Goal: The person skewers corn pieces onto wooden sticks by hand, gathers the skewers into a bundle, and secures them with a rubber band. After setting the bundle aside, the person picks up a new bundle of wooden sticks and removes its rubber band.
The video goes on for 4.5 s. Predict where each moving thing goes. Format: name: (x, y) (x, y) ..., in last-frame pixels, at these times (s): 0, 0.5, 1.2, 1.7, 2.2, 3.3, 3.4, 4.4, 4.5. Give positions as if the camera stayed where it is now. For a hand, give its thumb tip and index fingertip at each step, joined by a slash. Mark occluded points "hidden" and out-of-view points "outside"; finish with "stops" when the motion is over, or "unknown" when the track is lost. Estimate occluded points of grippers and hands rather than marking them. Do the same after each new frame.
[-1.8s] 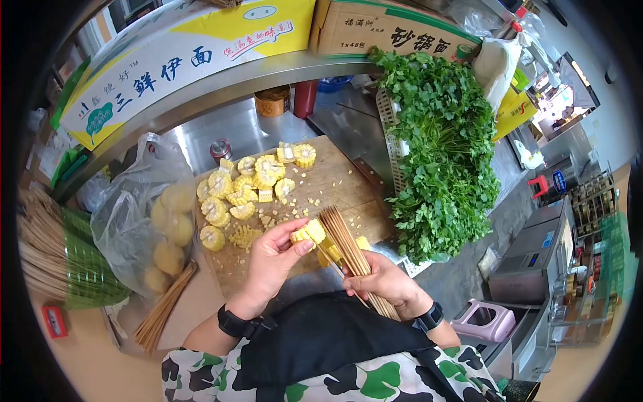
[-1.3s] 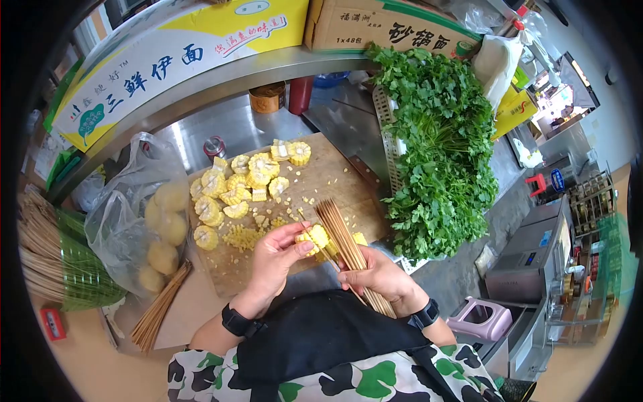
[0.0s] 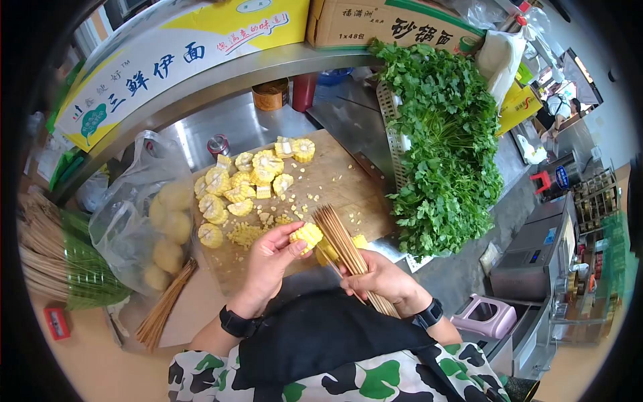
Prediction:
bundle of bare wooden skewers: (352, 259) (358, 249) (375, 241) (350, 256) (350, 260) (370, 228) (373, 227) (355, 264) (355, 263)
bunch of corn skewers: (345, 262) (350, 253) (358, 251) (339, 264) (338, 267) (356, 232) (359, 230) (348, 262) (349, 262)
yellow corn piece: (305, 236) (320, 238) (343, 235) (321, 252) (320, 256) hidden hidden hidden hidden
yellow corn piece: (282, 183) (282, 183) (288, 185) (280, 210) (286, 215) (341, 211) (346, 209) hidden hidden
yellow corn piece: (286, 148) (286, 148) (286, 148) (286, 148) (286, 148) (291, 143) (292, 143) (293, 219) (294, 219)
left hand: (303, 242)/(303, 224) (316, 240)/(315, 225) (284, 197)/(290, 182) (274, 211)/(279, 200) (282, 217)/(289, 204) (289, 149)/(291, 138) (294, 149)/(294, 137) (283, 216)/(298, 205) (285, 216)/(298, 204)
right hand: (342, 285)/(344, 273) (346, 268)/(345, 257) (365, 254)/(359, 245) (339, 278)/(334, 265) (335, 280)/(335, 269) (362, 241)/(355, 228) (363, 243)/(356, 231) (340, 283)/(341, 272) (340, 283)/(342, 272)

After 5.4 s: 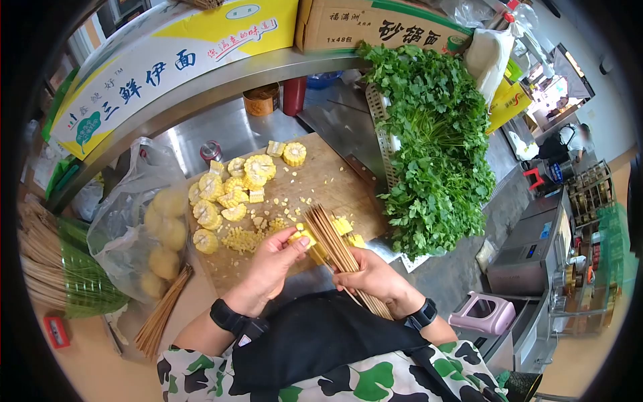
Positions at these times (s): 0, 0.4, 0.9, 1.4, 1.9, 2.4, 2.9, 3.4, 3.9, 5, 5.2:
bundle of bare wooden skewers: (346, 260) (361, 245) (367, 235) (362, 241) (363, 236) (346, 251) (344, 263) (342, 262) (348, 256) (340, 262) (340, 262)
bunch of corn skewers: (341, 260) (343, 251) (356, 236) (353, 242) (353, 237) (337, 253) (334, 265) (332, 264) (333, 260) (326, 269) (326, 268)
yellow corn piece: (302, 239) (323, 235) (338, 223) (331, 228) (333, 223) (313, 243) (310, 254) hidden hidden hidden hidden
yellow corn piece: (275, 149) (275, 149) (278, 147) (281, 144) (283, 142) (266, 213) (279, 227) (296, 238) (312, 247) (303, 256) (303, 257)
yellow corn piece: (203, 238) (203, 238) (203, 238) (203, 238) (203, 238) (203, 238) (203, 238) (203, 238) (203, 238) (272, 229) (273, 229)
left hand: (307, 240)/(312, 229) (296, 188)/(295, 179) (300, 157)/(304, 144) (303, 155)/(305, 141) (279, 150)/(280, 140) (254, 203)/(275, 202) (271, 219)/(287, 218) (297, 236)/(305, 225) (255, 225)/(255, 214) (261, 228)/(272, 222) (261, 229)/(272, 223)
right hand: (333, 277)/(333, 267) (353, 257)/(349, 251) (358, 248)/(355, 241) (358, 253)/(349, 244) (353, 252)/(348, 242) (335, 272)/(333, 260) (331, 285)/(330, 271) (332, 284)/(329, 270) (336, 269)/(332, 255) (327, 287)/(327, 269) (325, 289)/(325, 269)

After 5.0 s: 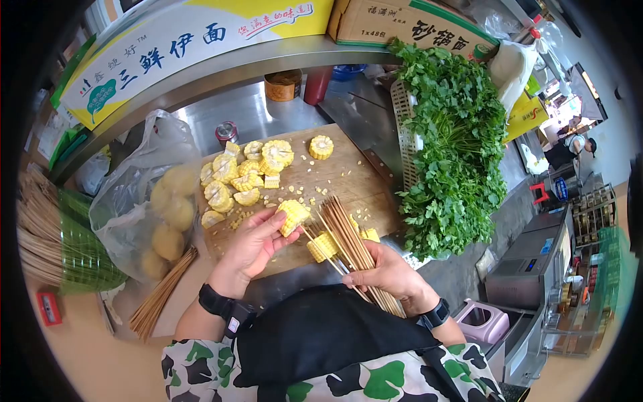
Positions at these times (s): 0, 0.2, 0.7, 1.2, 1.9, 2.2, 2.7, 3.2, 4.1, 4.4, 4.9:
bundle of bare wooden skewers: (360, 255) (359, 255) (357, 256) (356, 254) (367, 250) (359, 255) (358, 258) (358, 258) (389, 244) (398, 238) (381, 239)
bunch of corn skewers: (345, 261) (344, 261) (344, 261) (346, 260) (344, 256) (342, 259) (343, 259) (344, 258) (365, 250) (368, 249) (356, 249)
yellow corn piece: (291, 216) (292, 216) (295, 219) (323, 248) (326, 240) (319, 243) (321, 247) (321, 247) hidden hidden hidden
yellow corn piece: (212, 218) (212, 218) (212, 218) (212, 218) (214, 221) (235, 226) (286, 218) (303, 222) (363, 222) (352, 219) (334, 218)
left hand: (280, 214)/(291, 209) (281, 215)/(291, 210) (288, 219)/(294, 208) (325, 252)/(326, 231) (215, 229)/(208, 212) (226, 222)/(234, 211) (271, 221)/(273, 201) (291, 234)/(290, 209) (305, 218)/(305, 205) (292, 232)/(295, 231) (245, 206)/(247, 192)
right hand: (344, 281)/(345, 262) (343, 282)/(343, 261) (343, 281)/(341, 261) (344, 282)/(342, 261) (358, 274)/(353, 257) (345, 281)/(344, 262) (342, 286)/(344, 267) (344, 284)/(346, 269) (375, 253)/(373, 237) (384, 243)/(384, 228) (377, 252)/(370, 236)

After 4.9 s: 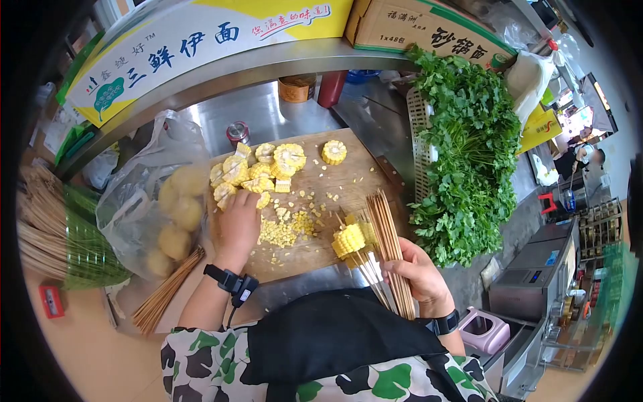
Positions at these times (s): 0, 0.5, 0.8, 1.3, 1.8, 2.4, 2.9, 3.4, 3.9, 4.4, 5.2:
bundle of bare wooden skewers: (391, 253) (388, 256) (386, 258) (380, 263) (379, 263) (413, 253) (405, 253) (424, 228) (403, 185) (568, 123) (531, 240)
bunch of corn skewers: (366, 261) (363, 262) (361, 263) (364, 261) (363, 263) (379, 260) (367, 261) (382, 212) (371, 176) (379, 164) (383, 169)
yellow corn piece: (260, 199) (255, 200) (263, 201) (314, 213) (327, 222) (351, 239) (342, 242) (341, 184) hidden hidden hidden
left hand: (255, 210)/(258, 197) (259, 212)/(264, 202) (266, 208)/(263, 193) (303, 205)/(313, 208) (326, 225)/(328, 208) (329, 224)/(337, 223) (372, 302)/(385, 298) (403, 249)/(418, 239) (393, 188)/(398, 189) (396, 177)/(394, 181) (386, 179)/(384, 179)
right hand: (387, 266)/(381, 249) (379, 268)/(374, 251) (375, 271)/(370, 255) (363, 285)/(361, 266) (362, 286)/(363, 271) (399, 254)/(398, 238) (392, 252)/(392, 244) (404, 211)/(403, 195) (392, 152)/(392, 149) (610, 102)/(600, 90) (508, 245)/(515, 244)

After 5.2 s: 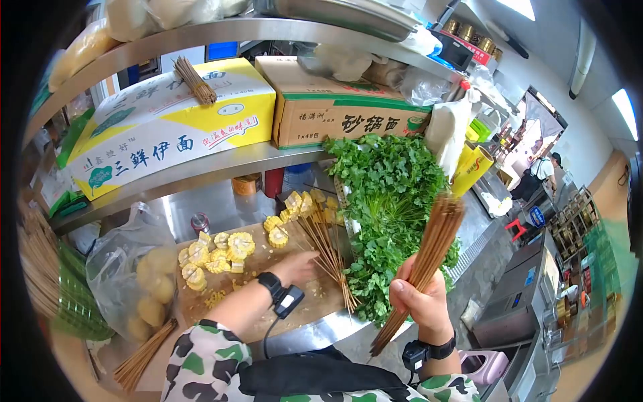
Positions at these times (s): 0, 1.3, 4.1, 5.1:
bundle of bare wooden skewers: (420, 273) (432, 328) hidden (416, 321)
left hand: (319, 254)/(320, 254) (419, 340)/(422, 327) unknown
right hand: (395, 282)/(406, 281) (434, 340)/(438, 330) unknown

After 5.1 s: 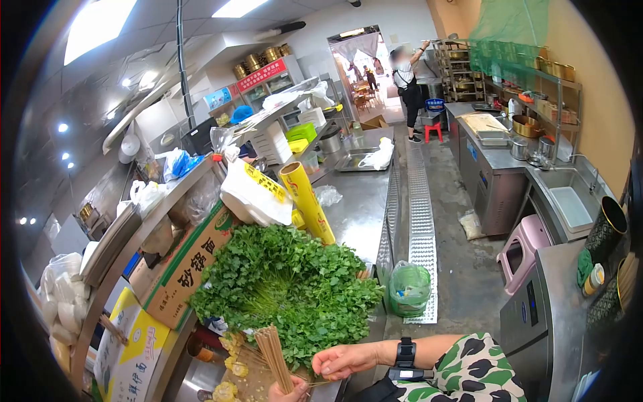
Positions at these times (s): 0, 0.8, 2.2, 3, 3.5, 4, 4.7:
bundle of bare wooden skewers: (283, 380) (301, 377) (311, 378) (293, 388) outside (254, 391) outside
thin rubber band: (309, 382) (310, 366) (333, 340) (330, 347) hidden hidden hidden
left hand: (308, 383)/(306, 386) (315, 381)/(315, 381) (320, 386)/(304, 360) (303, 391)/(304, 367) (315, 401)/(322, 395) outside outside/(210, 401)
right hand: (323, 373)/(321, 375) (333, 361)/(313, 361) (345, 311)/(334, 324) (341, 312)/(315, 319) outside/(231, 393) (254, 400)/(253, 396) outside

